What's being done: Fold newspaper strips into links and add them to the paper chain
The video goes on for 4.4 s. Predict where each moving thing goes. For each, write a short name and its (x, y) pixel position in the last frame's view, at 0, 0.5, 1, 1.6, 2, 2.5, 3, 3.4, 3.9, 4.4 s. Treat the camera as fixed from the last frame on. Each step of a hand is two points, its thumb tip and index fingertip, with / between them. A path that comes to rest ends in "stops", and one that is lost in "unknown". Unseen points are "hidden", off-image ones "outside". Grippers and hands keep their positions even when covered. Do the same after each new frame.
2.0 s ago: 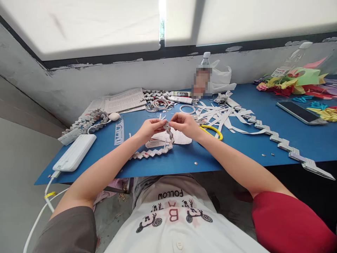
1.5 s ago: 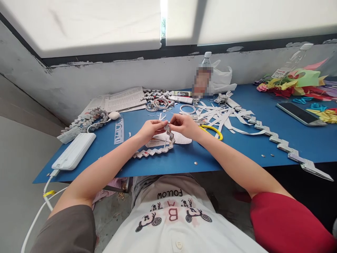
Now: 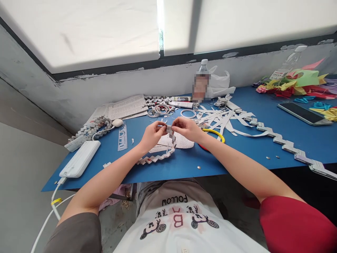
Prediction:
zigzag newspaper chain: (154, 160) (153, 158) (153, 159) (152, 159) (152, 160) (151, 160) (148, 160) (145, 162) (143, 161) (141, 162)
left hand: (169, 128)/(168, 128) (170, 127)/(166, 126) (167, 129)/(170, 129) (169, 132)/(169, 132) (169, 132)/(168, 131) (172, 129)/(169, 124) (173, 131)/(170, 137) (172, 136)/(169, 137) (172, 134)/(171, 137) (172, 137)/(173, 139)

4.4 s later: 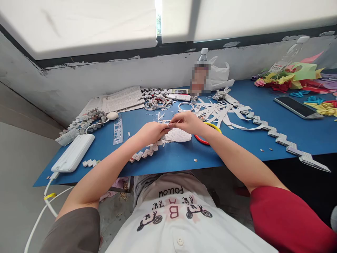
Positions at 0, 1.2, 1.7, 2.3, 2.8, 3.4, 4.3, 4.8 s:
zigzag newspaper chain: (137, 156) (133, 154) (137, 138) (124, 120) (111, 136) (103, 143) stops
newspaper strip: (175, 136) (175, 136) (175, 136) (175, 136) (175, 136) (169, 134) (174, 138) (173, 126)
left hand: (168, 130)/(169, 133) (173, 131)/(171, 129) (160, 131)/(156, 132) (125, 117)/(115, 122) (155, 121)/(156, 120) (161, 128)/(163, 126) (160, 125)/(162, 125) (148, 122)/(148, 120)
right hand: (169, 125)/(170, 128) (170, 119)/(170, 114) (183, 103)/(188, 105) (167, 125)/(169, 126) (166, 128)/(165, 130) (171, 135)/(174, 131) (172, 137)/(175, 133) (179, 124)/(173, 114)

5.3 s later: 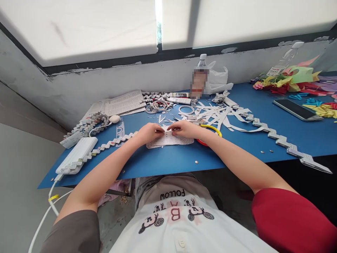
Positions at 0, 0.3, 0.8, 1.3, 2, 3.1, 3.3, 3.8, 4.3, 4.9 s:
newspaper strip: (170, 138) (168, 134) (169, 134) (170, 133) (170, 133) (173, 132) (173, 133) (174, 135) (171, 135) (173, 137)
left hand: (164, 134)/(165, 135) (158, 135)/(162, 138) (163, 134)/(162, 135) (161, 135)/(163, 134) (161, 136)/(163, 136) (158, 137)/(165, 135) (157, 138)/(162, 138) (161, 141)/(160, 144) (163, 139)/(163, 139) (155, 145)/(163, 144)
right hand: (173, 133)/(166, 132) (177, 132)/(175, 135) (178, 134)/(178, 133) (180, 134)/(178, 133) (185, 132)/(181, 133) (191, 132)/(187, 131) (192, 131)/(190, 133) (187, 136)/(190, 137) (180, 135)/(178, 134) (186, 138)/(186, 139)

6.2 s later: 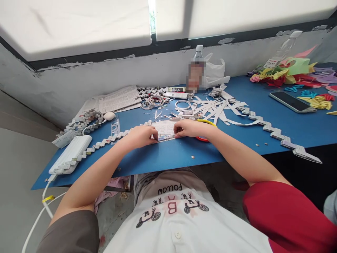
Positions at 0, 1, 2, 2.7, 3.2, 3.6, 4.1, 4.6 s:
newspaper strip: (166, 137) (165, 134) (166, 136) (151, 133) (159, 132) (163, 126) (166, 117) (167, 129)
left hand: (156, 142)/(155, 142) (159, 139)/(153, 146) (169, 136)/(165, 145) (160, 122)/(163, 137) (168, 132)/(165, 136) (164, 127)/(158, 135) (156, 121)/(147, 131) (167, 133)/(163, 140)
right hand: (175, 138)/(177, 136) (178, 133)/(177, 135) (169, 137)/(168, 141) (182, 110)/(179, 106) (164, 128)/(165, 130) (167, 121)/(169, 124) (180, 109)/(181, 111) (177, 129)/(168, 126)

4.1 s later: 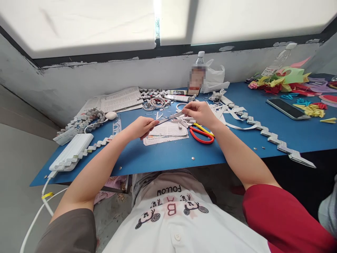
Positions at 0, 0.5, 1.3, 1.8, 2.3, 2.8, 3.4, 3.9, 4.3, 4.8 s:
newspaper strip: (168, 118) (169, 130) (168, 143) (167, 136) (162, 119) (160, 112) (169, 125) (170, 135) (167, 134) (168, 131)
left hand: (159, 122)/(149, 131) (169, 133)/(164, 140) (174, 144)/(165, 150) (169, 136)/(160, 143) (162, 126)/(168, 115) (167, 121)/(170, 125) (168, 129)/(165, 136) (168, 136)/(161, 142) (168, 135)/(162, 142) (166, 133)/(166, 137)
right hand: (182, 111)/(183, 113) (179, 130)/(170, 127) (170, 147)/(172, 150) (168, 138)/(172, 140) (173, 119)/(173, 124) (164, 128)/(163, 130) (174, 119)/(171, 123) (175, 134)/(175, 137) (170, 136)/(171, 138) (170, 132)/(169, 130)

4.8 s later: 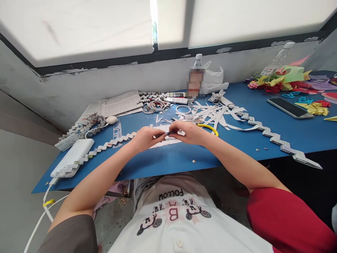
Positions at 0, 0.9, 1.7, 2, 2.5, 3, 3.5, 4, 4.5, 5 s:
zigzag newspaper chain: (103, 148) (103, 148) (103, 148) (103, 148) (103, 148) (103, 148) (101, 149) (102, 149) (104, 153) (108, 153)
newspaper strip: (167, 134) (168, 130) (168, 130) (166, 127) (168, 131) (168, 131) (169, 123) (168, 133) (167, 131) (166, 128)
left hand: (166, 137)/(166, 141) (165, 133)/(164, 134) (169, 128)/(172, 133) (165, 127)/(168, 124) (170, 130)/(175, 130) (170, 129)/(169, 137) (149, 127)/(147, 127) (148, 127)/(149, 125) (157, 121)/(156, 125) (163, 123)/(164, 130)
right hand: (170, 136)/(169, 134) (171, 132)/(171, 133) (168, 131)/(173, 135) (166, 132)/(165, 127) (167, 134)/(165, 136) (167, 133)/(167, 136) (170, 124)/(167, 121) (166, 133)/(167, 133) (166, 131)/(168, 128) (168, 129)/(169, 127)

